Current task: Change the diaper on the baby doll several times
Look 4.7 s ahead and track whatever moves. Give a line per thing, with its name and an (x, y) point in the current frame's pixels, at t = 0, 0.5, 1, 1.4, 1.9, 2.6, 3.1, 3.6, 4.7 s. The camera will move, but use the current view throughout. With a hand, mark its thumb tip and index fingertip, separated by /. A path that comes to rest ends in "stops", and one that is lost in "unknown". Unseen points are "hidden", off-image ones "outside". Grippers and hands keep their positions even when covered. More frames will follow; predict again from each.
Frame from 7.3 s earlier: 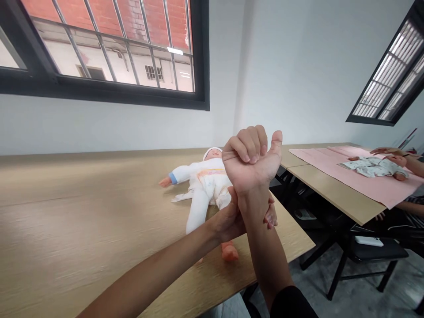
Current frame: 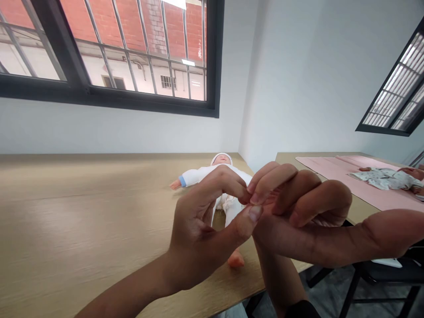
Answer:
white diaper with orange waistband: (223, 201) (223, 201) (223, 201) (217, 191) (221, 190) (218, 190) stops
left hand: (257, 205)/(254, 212) (263, 209)/(254, 217) (260, 195)/(256, 197) (245, 201)/(247, 199) (241, 204)/(242, 202) (237, 203)/(237, 203) (238, 204)/(239, 202) (239, 204)/(244, 202) (239, 198)/(239, 197)

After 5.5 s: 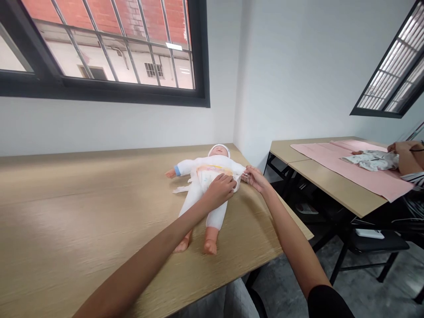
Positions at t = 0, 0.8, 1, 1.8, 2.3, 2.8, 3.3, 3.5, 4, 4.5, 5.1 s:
white diaper with orange waistband: (211, 181) (210, 182) (210, 181) (210, 181) (210, 181) (209, 181) (210, 181) (210, 181) (210, 181) (213, 182) (219, 182)
left hand: (231, 189)/(234, 190) (233, 189)/(234, 193) (235, 192)/(235, 195) (236, 189)/(232, 181) (236, 189)/(232, 181) (236, 188)/(231, 175) (236, 189)/(231, 176) (237, 189)/(232, 175) (236, 189)/(232, 176) (201, 167)/(198, 174) (195, 188)/(195, 188)
right hand: (245, 169)/(248, 170) (233, 173)/(236, 171) (229, 174)/(230, 170) (244, 162)/(240, 166) (243, 164)/(239, 168) (243, 164)/(239, 169) (243, 164)/(239, 170) (244, 165)/(240, 170) (245, 165)/(240, 171) (237, 169)/(236, 178) (239, 169)/(238, 175)

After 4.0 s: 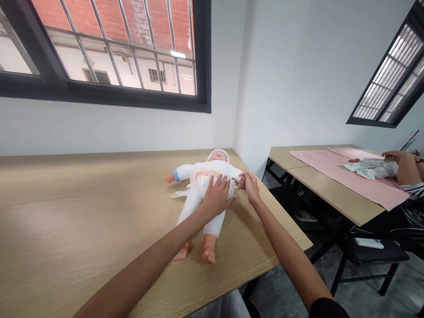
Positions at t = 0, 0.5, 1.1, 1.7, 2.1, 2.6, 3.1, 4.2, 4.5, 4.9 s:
white diaper with orange waistband: (209, 186) (212, 188) (219, 188) stops
left hand: (236, 195)/(232, 182) (202, 172)/(198, 179) (194, 194)/(194, 193) (188, 198)/(194, 195) (180, 190)/(185, 189) (188, 189)/(186, 186) (189, 189)/(192, 183) (180, 190)/(193, 189) (186, 189)/(187, 190) (193, 183)/(191, 184)
right hand: (244, 171)/(240, 177) (236, 175)/(236, 184) stops

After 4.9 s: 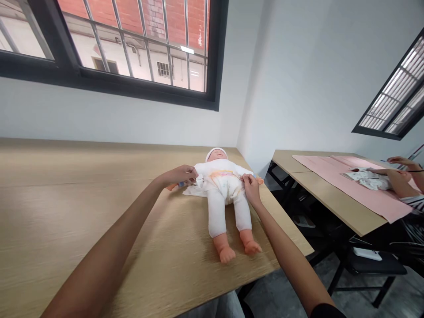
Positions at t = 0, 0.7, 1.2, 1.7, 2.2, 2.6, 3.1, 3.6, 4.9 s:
baby doll in white suit: (223, 182) (223, 182) (223, 182) (223, 182) (223, 182) (223, 182) (223, 182) (223, 182) (221, 192)
white diaper with orange waistband: (224, 185) (224, 186) (225, 188) (223, 186) (223, 188) (222, 189) (223, 189) (224, 188) (222, 196)
left hand: (199, 179)/(196, 180) (204, 185)/(201, 184) (197, 181)/(187, 183) (198, 181)/(193, 182) (206, 179)/(200, 179) (212, 173)/(207, 176) (219, 175)/(214, 180) (220, 175)/(219, 177) (219, 187)/(211, 187)
right hand: (244, 175)/(242, 181) (245, 175)/(242, 181) (192, 200)/(187, 187) (206, 175)/(206, 172) (203, 186)/(204, 185) (212, 182)/(212, 173) (210, 186)/(213, 173) (224, 174)/(225, 165) (230, 183)/(231, 188)

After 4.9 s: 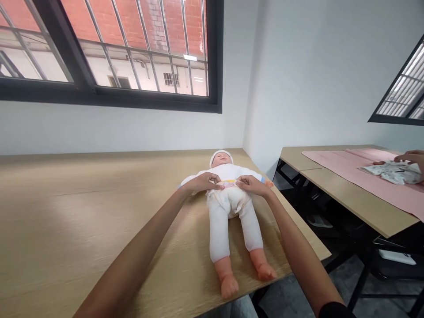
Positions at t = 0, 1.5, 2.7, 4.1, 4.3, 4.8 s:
left hand: (225, 188)/(217, 188) (225, 184)/(225, 182) (222, 191)/(220, 184) (222, 185)/(220, 185) stops
right hand: (236, 183)/(237, 188) (246, 174)/(244, 175) (244, 180)/(243, 179) stops

